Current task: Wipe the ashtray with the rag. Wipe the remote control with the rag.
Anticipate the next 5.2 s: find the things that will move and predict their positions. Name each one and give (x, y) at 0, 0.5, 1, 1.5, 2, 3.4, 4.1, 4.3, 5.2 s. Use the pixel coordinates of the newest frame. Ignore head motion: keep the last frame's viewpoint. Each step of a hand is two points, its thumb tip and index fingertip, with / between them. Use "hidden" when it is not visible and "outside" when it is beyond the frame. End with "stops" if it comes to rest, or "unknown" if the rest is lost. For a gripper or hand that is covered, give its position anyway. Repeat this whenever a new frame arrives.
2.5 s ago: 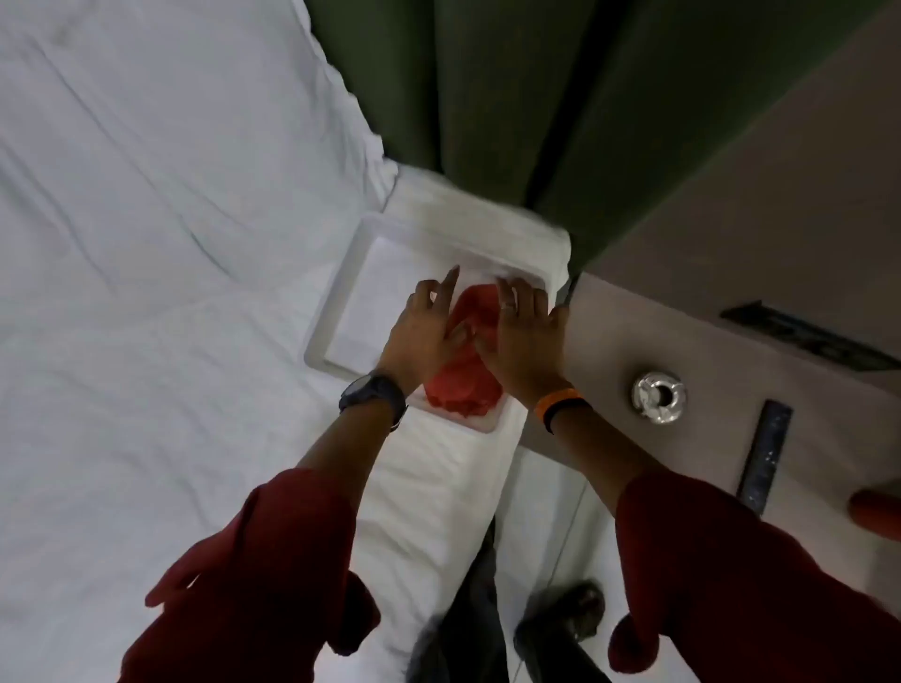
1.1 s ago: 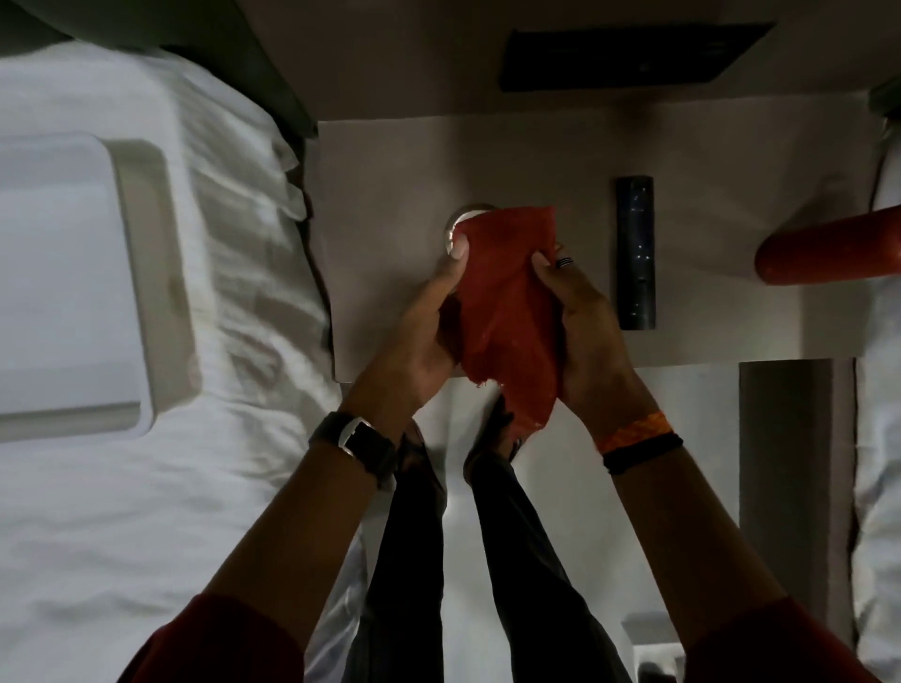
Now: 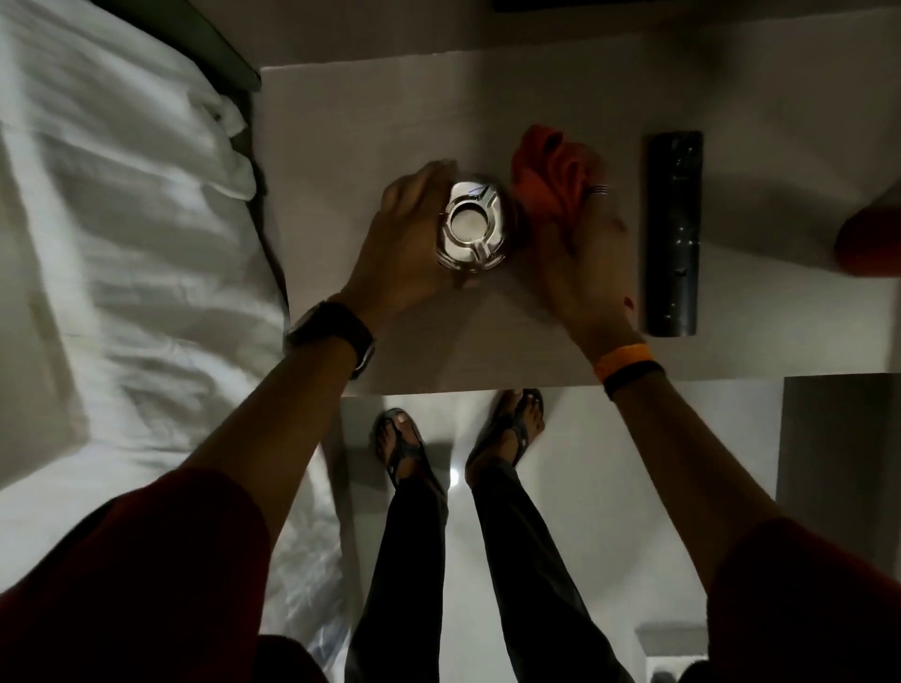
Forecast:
red cloth rag: (552, 180) (538, 229) (571, 248) (517, 229) (576, 263) (543, 233) (555, 220) (571, 282) (735, 279)
round steel ashtray: (473, 225) (462, 232) (471, 226) (455, 248) (479, 228) (469, 255) (472, 245) (478, 231) (473, 245)
left hand: (481, 277)/(451, 181) (486, 258)/(463, 187) (449, 266)/(436, 148) (470, 261)/(444, 180) (458, 277)/(455, 147) (492, 267)/(477, 192) (499, 293)/(489, 213) (488, 290)/(472, 191) (683, 206)/(666, 208)
right hand: (530, 226)/(544, 175) (496, 228)/(512, 179) (576, 245)/(550, 248) (473, 243)/(482, 193) (583, 263)/(567, 254) (486, 241)/(491, 194) (505, 231)/(511, 189) (524, 303)/(509, 276) (759, 258)/(731, 269)

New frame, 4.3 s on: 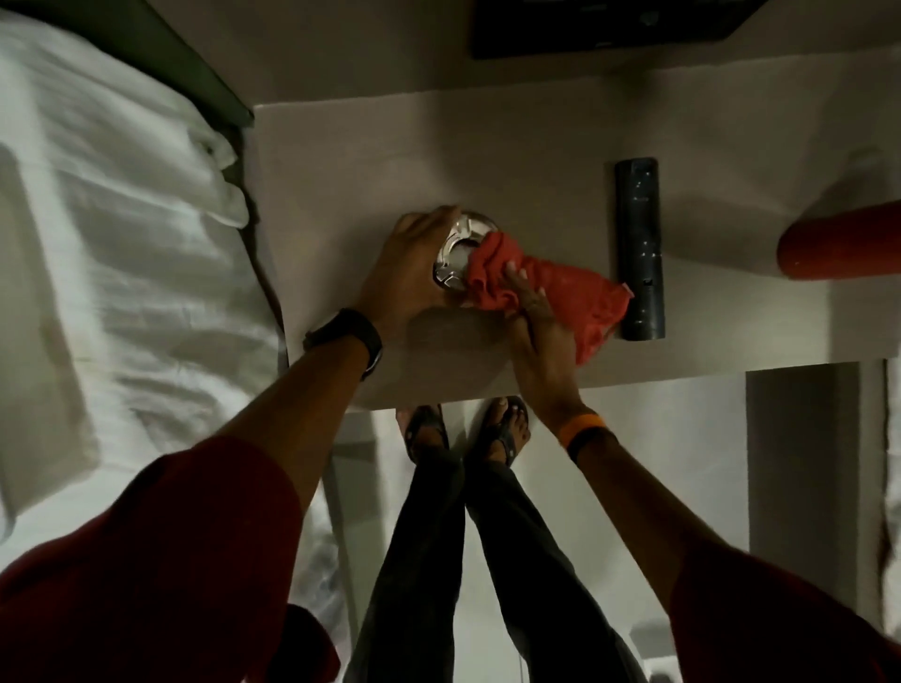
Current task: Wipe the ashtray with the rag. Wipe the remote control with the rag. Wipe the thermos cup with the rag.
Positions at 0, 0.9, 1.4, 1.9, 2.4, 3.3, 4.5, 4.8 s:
red cloth rag: (552, 293) (694, 285) (696, 225) (671, 173) (680, 276) (792, 379) (887, 210) outside
black remote control: (639, 249) (661, 246) (682, 218) (696, 300) (631, 256) outside stops
red thermos with black lid: (845, 242) (845, 242) (845, 242) (845, 242) (845, 242) (845, 242) (734, 170) (714, 178)
left hand: (476, 304)/(456, 214) (645, 223)/(630, 225) (647, 234)/(690, 252) (654, 276)/(682, 299) (602, 253)/(593, 244) (874, 234)/(878, 189) outside outside
right hand: (511, 314)/(495, 290) (712, 266)/(690, 276) (689, 279)/(705, 227) (704, 185)/(686, 176) (710, 240)/(698, 230) (851, 362)/(819, 358) outside/(891, 200) outside

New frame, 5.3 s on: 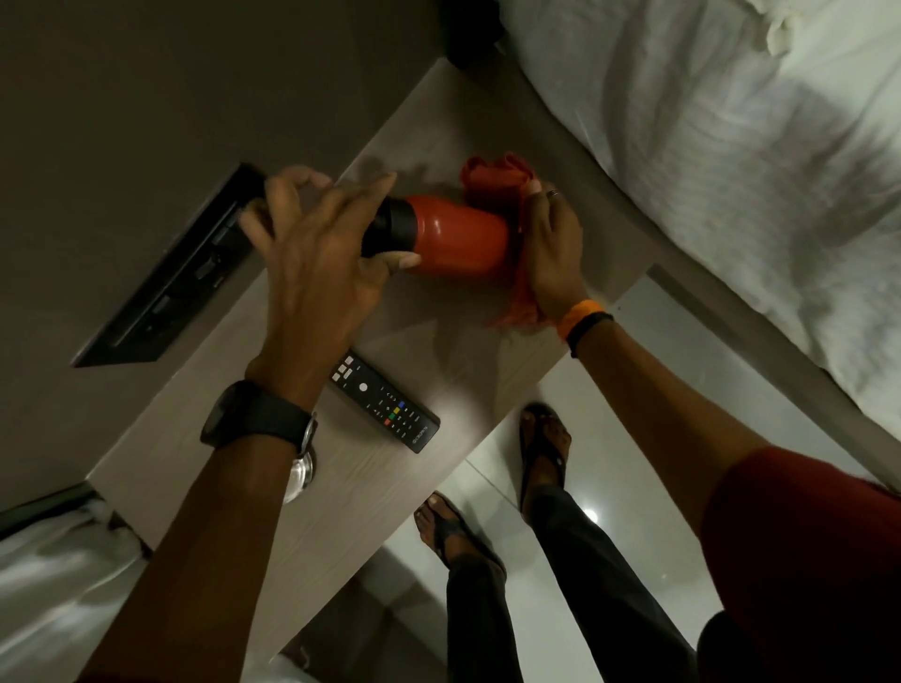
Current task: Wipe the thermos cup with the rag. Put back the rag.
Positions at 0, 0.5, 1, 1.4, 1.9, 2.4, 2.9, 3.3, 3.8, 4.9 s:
red cloth rag: (507, 204) (495, 251) (470, 199) (451, 211) (509, 222) (493, 209) (499, 235) (562, 270) (493, 423) outside
red thermos with black lid: (434, 234) (446, 227) (407, 186) (385, 189) (420, 201) (401, 195) (454, 205) (461, 211) (446, 237) hidden
left hand: (417, 250)/(387, 180) (439, 226)/(438, 161) (412, 166)/(393, 136) (374, 156)/(356, 151) (411, 198)/(373, 130) (367, 125)/(332, 148) (474, 186)/(406, 139) (504, 216)/(420, 162) (413, 390)/(433, 378) outside
right hand: (533, 195)/(507, 218) (496, 240)/(478, 241) (446, 219)/(440, 185) (413, 228)/(414, 182) (527, 188)/(522, 174) (475, 213)/(469, 195) (497, 260)/(501, 217) (585, 272)/(587, 255) (529, 438)/(518, 438) outside

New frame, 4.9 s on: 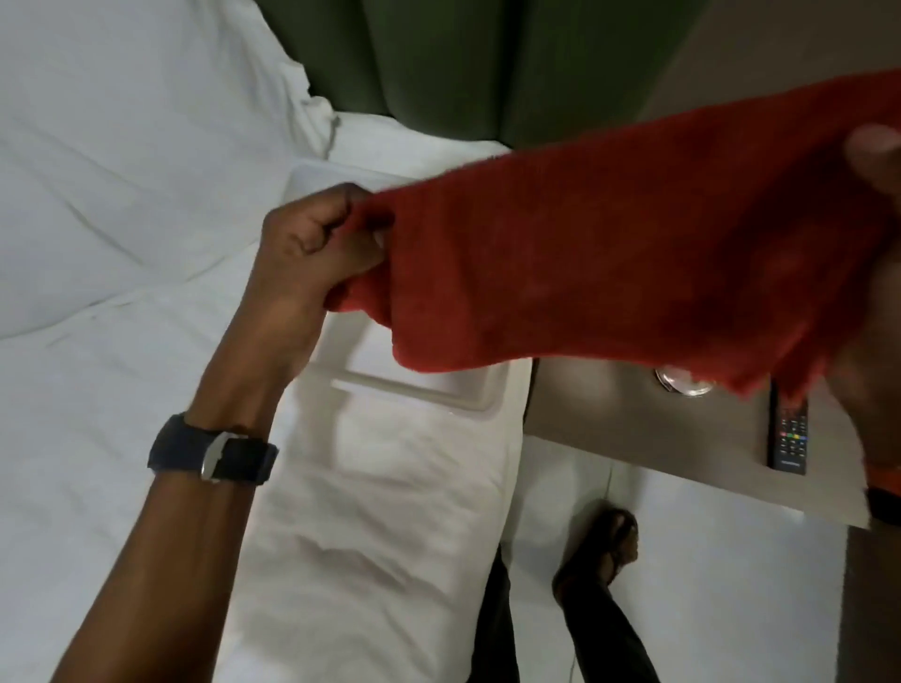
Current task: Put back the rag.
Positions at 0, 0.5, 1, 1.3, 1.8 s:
red cloth rag: (619, 239) (428, 273) (458, 283) (441, 297) (467, 286)
left hand: (385, 240)/(399, 227) (425, 235)/(445, 221) (421, 271)/(434, 258) (418, 266)/(417, 258) (436, 278)/(424, 250)
right hand: (178, 589)/(135, 572) (484, 269)/(499, 214) (508, 214)/(515, 221) (462, 259)/(491, 215) (437, 319)/(448, 273)

